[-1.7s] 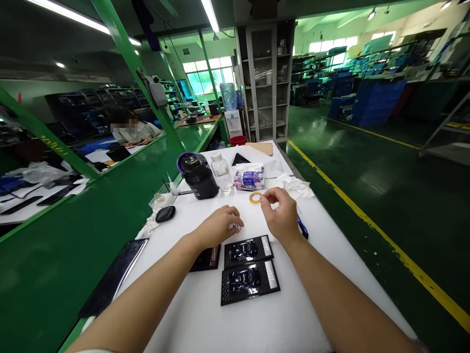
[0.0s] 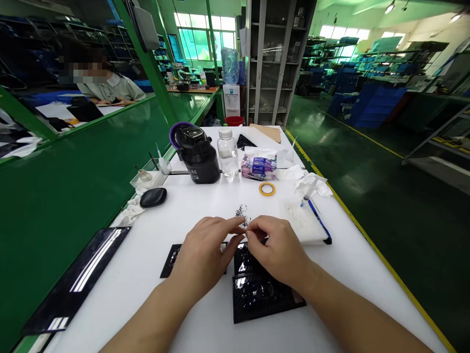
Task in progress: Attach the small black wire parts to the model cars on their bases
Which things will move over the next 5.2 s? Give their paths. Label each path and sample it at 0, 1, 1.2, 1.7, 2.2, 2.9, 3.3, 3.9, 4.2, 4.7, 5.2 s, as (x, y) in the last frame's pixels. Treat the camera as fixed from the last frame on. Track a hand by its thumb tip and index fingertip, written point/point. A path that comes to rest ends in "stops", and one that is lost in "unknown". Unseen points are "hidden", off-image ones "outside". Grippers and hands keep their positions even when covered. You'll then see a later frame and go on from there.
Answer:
dark model car on black base: (178, 260) (178, 260) (178, 260) (178, 260) (178, 260) (178, 260) (190, 263) (126, 342) (131, 337) (126, 335) (128, 333)
small black wire part: (245, 231) (246, 235) (246, 234) (245, 234) (245, 235) (222, 216) (135, 314) hidden hidden hidden hidden
left hand: (238, 234)/(246, 221) (243, 232)/(241, 244) (244, 231)/(239, 246) (240, 233)/(240, 236) (238, 234)/(241, 240) (214, 216)/(214, 218) (118, 321)/(123, 317) (113, 348)/(122, 344) (119, 343)/(126, 339) (120, 337)/(116, 331) (122, 329)/(122, 309)
right hand: (250, 234)/(246, 240) (253, 238)/(252, 247) (254, 238)/(255, 249) (249, 230)/(249, 239) (248, 235)/(247, 241) (244, 234)/(242, 235) (218, 276)/(209, 255) outside/(149, 339) outside/(140, 337) outside/(135, 336) outside/(135, 335)

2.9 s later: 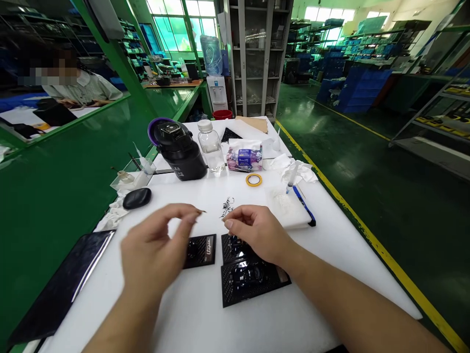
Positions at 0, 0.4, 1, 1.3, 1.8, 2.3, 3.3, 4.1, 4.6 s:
dark model car on black base: (193, 251) (173, 263) (105, 348) (111, 341) (105, 341) (108, 338) (112, 334) (109, 341) (111, 341)
small black wire part: (201, 211) (120, 315) hidden hidden hidden hidden hidden hidden hidden
left hand: (192, 212)/(193, 214) (102, 323)/(108, 319) (101, 348)/(111, 344) (108, 344)/(115, 339) (108, 337)/(103, 332) (111, 330)/(109, 312) (115, 328)/(113, 308) (115, 328)/(111, 311) (118, 327)/(114, 306)
right hand: (226, 226)/(225, 228) (206, 269)/(196, 251) outside/(138, 336) outside/(128, 335) outside/(124, 335) outside/(123, 334) outside/(129, 329) outside/(125, 332) outside/(124, 336)

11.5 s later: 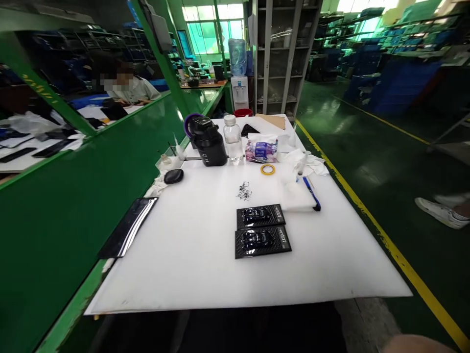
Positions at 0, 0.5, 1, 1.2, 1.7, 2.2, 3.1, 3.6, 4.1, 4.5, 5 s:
dark model car on black base: (259, 216) (259, 216) (259, 216) (259, 216) (259, 216) (259, 216) (259, 216) (259, 216) (259, 216) (258, 216) (235, 215)
dark model car on black base: hidden hidden (256, 179) (265, 189) (266, 190) (267, 192) (267, 196) (207, 179) (205, 186) stops
clear glue syringe: (300, 169) (304, 156) (326, 149) (342, 153) (326, 168) (325, 168) (320, 168) (296, 173) stops

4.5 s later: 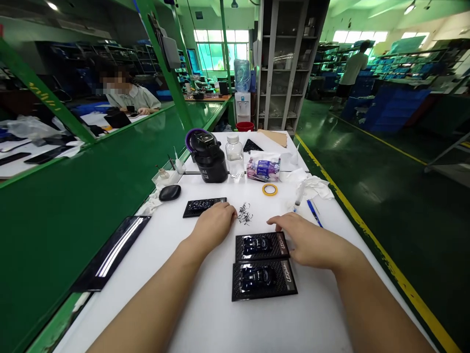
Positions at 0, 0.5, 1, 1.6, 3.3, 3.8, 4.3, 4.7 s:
dark model car on black base: (261, 245) (236, 245) stops
dark model car on black base: (263, 278) (263, 278) (263, 278) (263, 278) (263, 278) (263, 278) (191, 302) (180, 297)
small black wire part: hidden (242, 212) (253, 222) (251, 226) (258, 220) (226, 248) (192, 279) (161, 306)
left hand: (234, 214)/(235, 220) (238, 213)/(240, 218) (247, 221)/(249, 225) (244, 226)/(248, 230) (251, 220)/(255, 224) unknown
right hand: (293, 250)/(267, 226) (266, 253)/(249, 225) (256, 224)/(257, 227) (255, 227)/(255, 230) (259, 224)/(261, 226) (262, 261)/(259, 238) (214, 338)/(204, 293) (196, 337)/(190, 298)

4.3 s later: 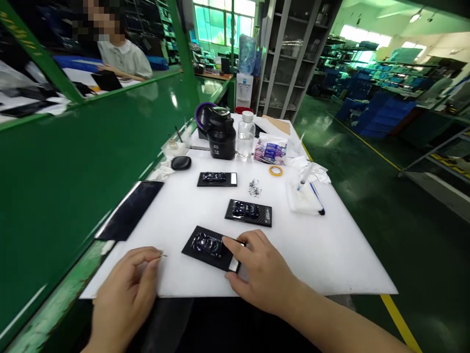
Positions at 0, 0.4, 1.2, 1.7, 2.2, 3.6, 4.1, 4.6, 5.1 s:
dark model car on black base: (212, 248) (203, 244) (204, 243) (204, 242) (204, 242) (201, 243) hidden hidden hidden
small black wire part: (216, 229) (189, 249) hidden hidden hidden hidden hidden hidden hidden
right hand: (233, 274)/(225, 241) (218, 273)/(211, 245) (218, 271)/(208, 243) (218, 270)/(207, 241) (218, 271)/(209, 245) (217, 270)/(206, 247) (275, 190)/(270, 189) (258, 190)/(261, 192) (265, 185)/(266, 190)

